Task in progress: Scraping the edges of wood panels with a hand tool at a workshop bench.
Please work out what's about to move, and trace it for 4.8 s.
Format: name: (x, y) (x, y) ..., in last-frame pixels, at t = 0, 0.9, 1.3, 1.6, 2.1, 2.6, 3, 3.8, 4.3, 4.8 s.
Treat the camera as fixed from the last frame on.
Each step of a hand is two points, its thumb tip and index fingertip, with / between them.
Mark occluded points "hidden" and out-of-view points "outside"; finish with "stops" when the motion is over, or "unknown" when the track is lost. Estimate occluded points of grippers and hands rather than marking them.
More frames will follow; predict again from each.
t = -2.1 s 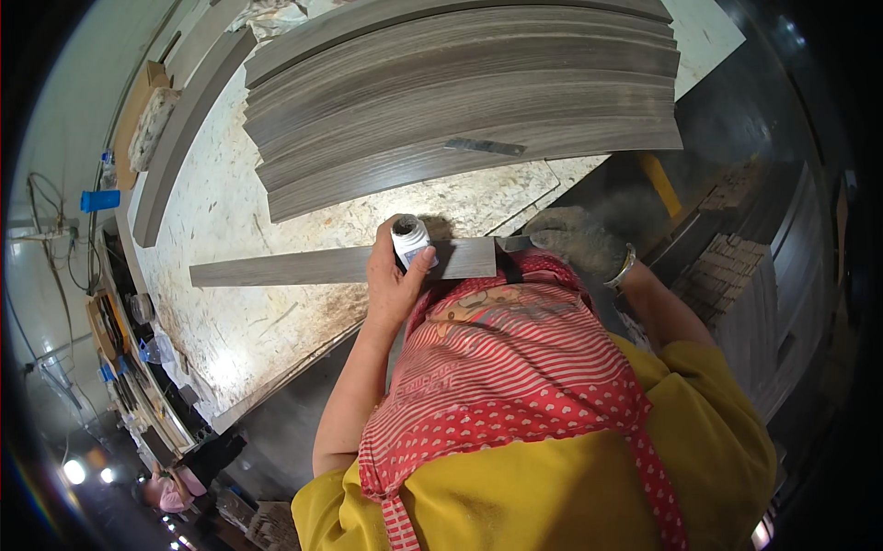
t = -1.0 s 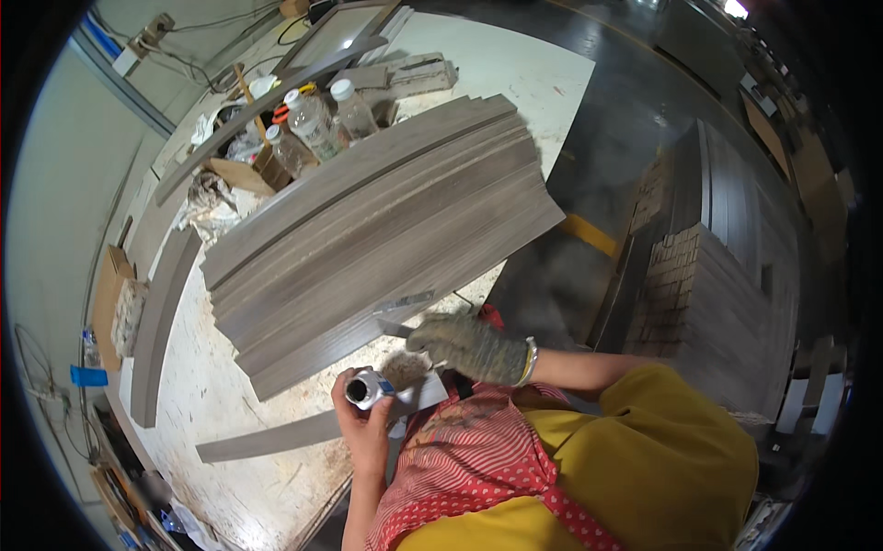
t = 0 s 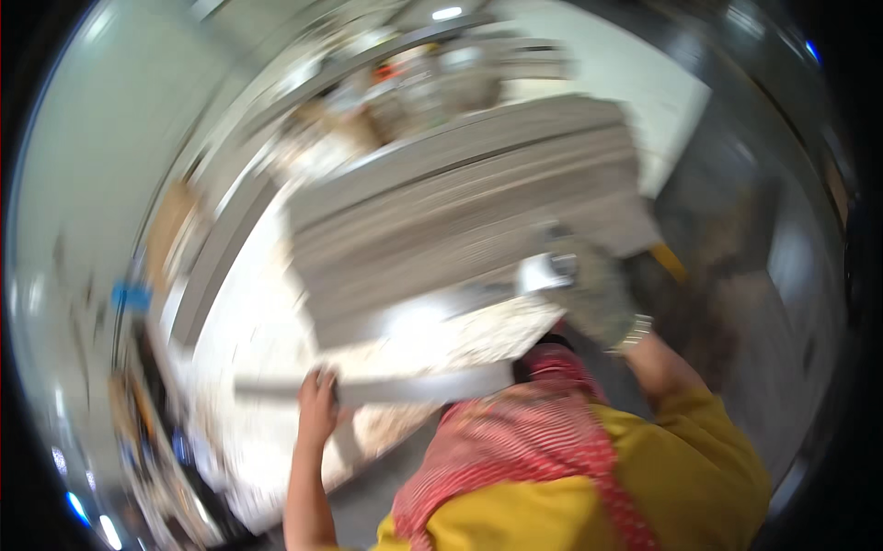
small white bottle: (546, 273) (707, 170) (698, 144) (704, 157) (674, 127) (644, 101) (620, 83) (607, 83) stops
short metal blade: (554, 261) (726, 164) (703, 125) (692, 123) (677, 120) (647, 90) (623, 76) (606, 61) (599, 65) (601, 72)
grey wood panel strip: (375, 390) (355, 224) (340, 30) (343, 82) (358, 83) (382, 71) (372, 71) (365, 62) stops
left hand: (352, 407)/(332, 373) (308, 325)/(266, 287) (334, 39)/(315, 15) (402, 47)/(378, 35) (404, 56)/(384, 45) (427, 49)/(403, 41) (389, 74)/(370, 46) (356, 139)/(349, 121) (365, 216)/(358, 199) (384, 219)/(378, 199)
right hand: (543, 292)/(553, 256) (707, 176)/(715, 154) (696, 161)/(703, 140) (709, 170)/(712, 155) (681, 146)/(681, 129) (647, 105)/(647, 93) (616, 97)/(623, 85) (631, 86)/(615, 68) (624, 84)/(609, 67) (626, 98)/(612, 85)

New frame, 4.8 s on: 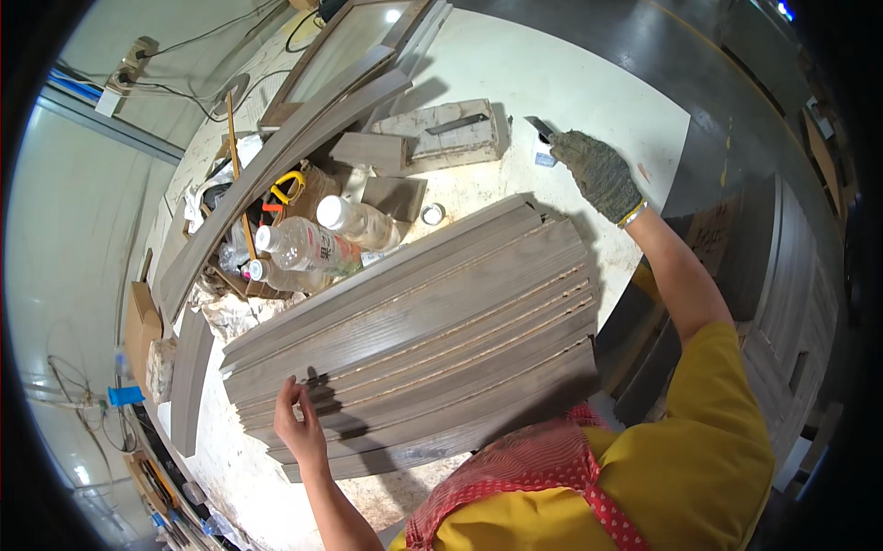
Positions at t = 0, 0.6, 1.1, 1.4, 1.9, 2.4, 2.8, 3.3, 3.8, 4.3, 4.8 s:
long flat metal scraper: (413, 458) (413, 458) (418, 449) (427, 456) (321, 502) (395, 497) (442, 485) (510, 462) (579, 428) (313, 516) (443, 467)
grey wood panel strip: (426, 443) (426, 443) (402, 443) (405, 448) (420, 461) (415, 467) (428, 461) (455, 444) (424, 460) (387, 489) (392, 483)
left hand: (301, 394)/(290, 378) (271, 480)/(274, 475) (313, 471)/(289, 460) (318, 478)/(289, 460) (345, 499)/(310, 478) (338, 507)/(317, 491) (319, 504)/(302, 487) (308, 496)/(294, 475) (313, 501)/(301, 482) (297, 493)/(325, 504) (306, 504)/(317, 503)
right hand: (575, 164)/(554, 149) (532, 255)/(514, 244) (448, 449)/(436, 433) (461, 453)/(445, 445) (342, 500)/(344, 497) (408, 487)/(399, 477) (439, 470)/(441, 459) (624, 384)/(631, 382) (586, 425)/(594, 414) (335, 514)/(338, 512) (452, 472)/(456, 447)

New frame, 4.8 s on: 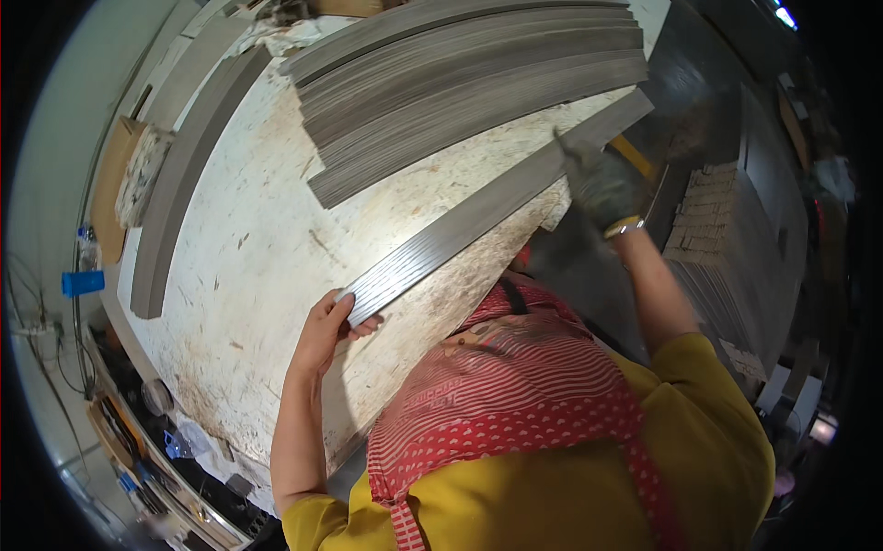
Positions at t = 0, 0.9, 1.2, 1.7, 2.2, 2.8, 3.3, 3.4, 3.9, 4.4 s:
long flat metal scraper: (564, 152) (648, 111) (612, 109) (568, 106) (571, 143) (440, 188) (392, 251) (423, 213) (402, 245) (400, 266)
grey wood panel strip: (499, 200) (476, 206) (464, 223) (199, 219) (196, 168) (187, 175) stops
grey wood panel strip: (476, 113) (476, 113) (476, 113) (476, 113) (476, 113) (520, 180) stops
left hand: (350, 296)/(365, 301) (280, 315)/(267, 305) (436, 263)/(413, 224) (198, 286)/(174, 279) (180, 211)/(165, 217) (392, 288)/(364, 254) (404, 291)/(375, 265) stops
right hand: (565, 178)/(564, 146) (652, 119)/(653, 121) (620, 111)/(620, 108) (583, 112)/(586, 113) (577, 155)/(581, 161) (457, 201)/(462, 196) (418, 255)/(426, 253) (430, 230)/(438, 230) (422, 252)/(424, 247) (425, 276)/(428, 268)

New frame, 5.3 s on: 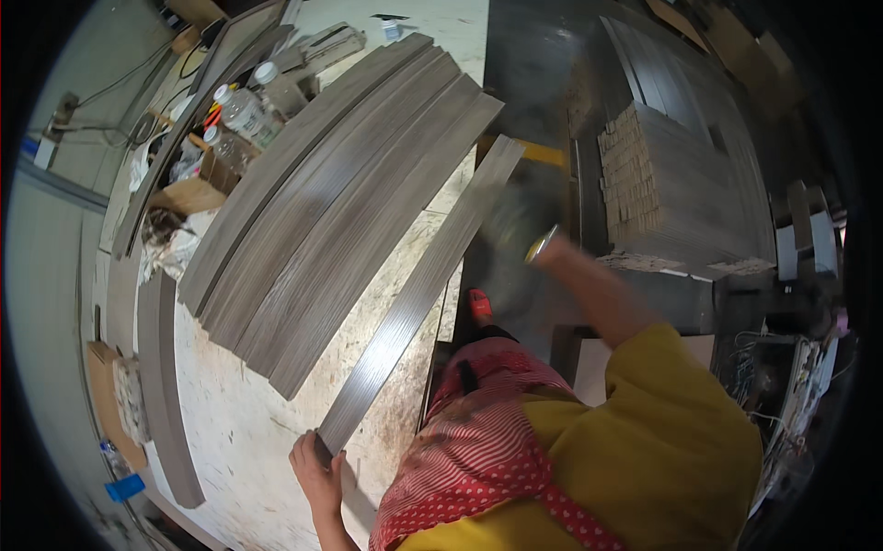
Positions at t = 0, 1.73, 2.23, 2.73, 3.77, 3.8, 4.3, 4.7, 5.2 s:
long flat metal scraper: hidden (353, 390) (422, 253) (485, 134) (510, 122) (507, 120) (458, 150) (470, 193) (423, 226)
grey wood panel strip: (425, 287) (384, 345) (397, 318) (384, 319) (371, 343) (370, 344) (175, 410) (193, 398) (177, 392)
left hand: (342, 459)/(312, 434) (317, 465)/(347, 456) (317, 462)/(344, 461) (306, 440)/(291, 440) (368, 388)/(328, 369) (368, 387)/(330, 368) (214, 474)/(193, 474) (204, 454)/(196, 457) (326, 390)/(300, 373)
right hand: (491, 215)/(484, 206) (382, 375)/(384, 366) (463, 179)/(462, 175) (489, 152)/(482, 139) (509, 126)/(501, 123) (514, 127)/(505, 121) (465, 155)/(451, 157) (484, 188)/(477, 188) (424, 227)/(430, 231)

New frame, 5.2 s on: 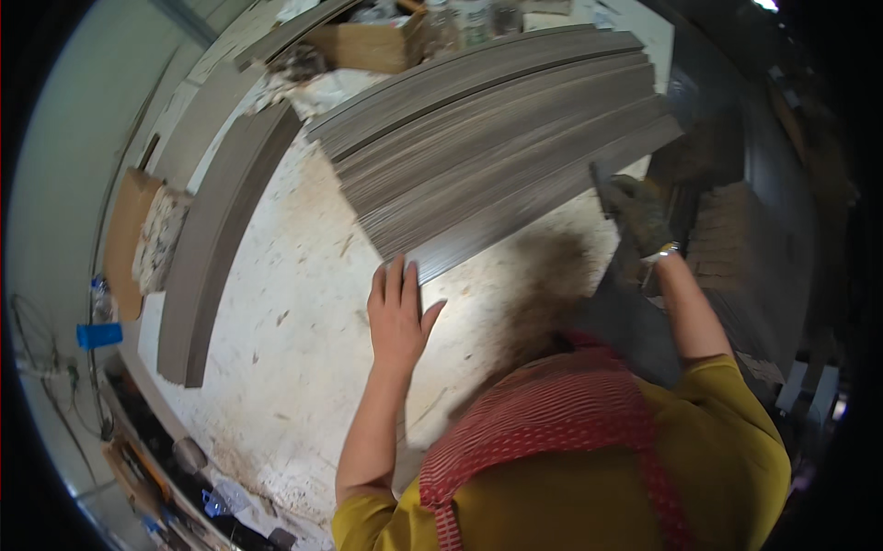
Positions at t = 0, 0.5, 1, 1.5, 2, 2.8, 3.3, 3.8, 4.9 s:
long flat metal scraper: (602, 189) (482, 249) (567, 193) (627, 153) (666, 126) (635, 173) (478, 283) (433, 327) (561, 212)
grey wood panel strip: (549, 197) (553, 213) (543, 224) (554, 219) (564, 209) (540, 244) (538, 250) (535, 247) (481, 271)
left hand: (433, 304)/(415, 274) (443, 318)/(393, 278) (429, 337)/(381, 294) (418, 350)/(402, 313) (412, 350)/(392, 315) (395, 347)/(414, 358) (396, 342)/(424, 345) (392, 344)/(411, 335) (316, 399)/(324, 396)
right hand: (605, 190)/(603, 197) (493, 261)/(493, 254) (496, 261)/(494, 254) (637, 173)/(632, 151) (664, 133)/(667, 140) (640, 184)/(636, 188) (487, 303)/(481, 291) (453, 336)/(455, 327) (584, 218)/(582, 216)

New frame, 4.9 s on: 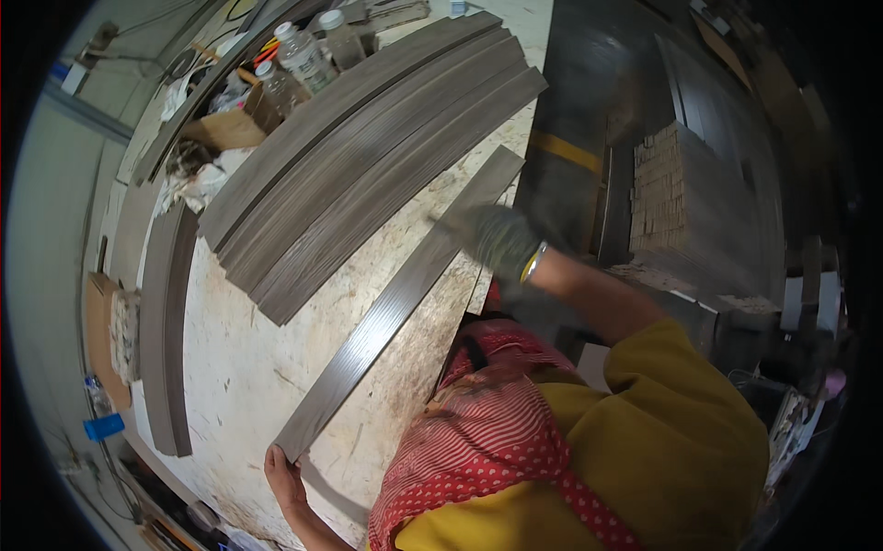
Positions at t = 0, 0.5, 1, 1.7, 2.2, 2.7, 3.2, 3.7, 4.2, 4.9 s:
long flat metal scraper: (444, 227) (526, 149) (517, 144) (492, 193) (462, 193) (444, 203) (353, 313) (376, 302) (397, 292) hidden
grey wood panel strip: (403, 296) (392, 301) (170, 381) (158, 329) stops
grey wood panel strip: (407, 190) (407, 190) (407, 190) (407, 190) (437, 247) (435, 233) (449, 243) (451, 255) (458, 242) (461, 237)
left hand: (275, 445)/(282, 441) (391, 340)/(358, 314) (200, 432)/(178, 429) (257, 328)/(231, 310) (348, 380)/(312, 359) (338, 365)/(301, 342) (359, 385)/(324, 366) (359, 400)/(326, 382) (363, 397)/(341, 363) (342, 403)/(324, 363)
right hand: (470, 226)/(469, 224) (537, 163)/(531, 145) (521, 156)/(523, 157) (499, 195)/(505, 207) (464, 193)/(462, 192) (445, 210)/(448, 204) (359, 322)/(369, 314) (401, 324)/(419, 317) (425, 291)/(422, 284) (582, 130)/(583, 129)

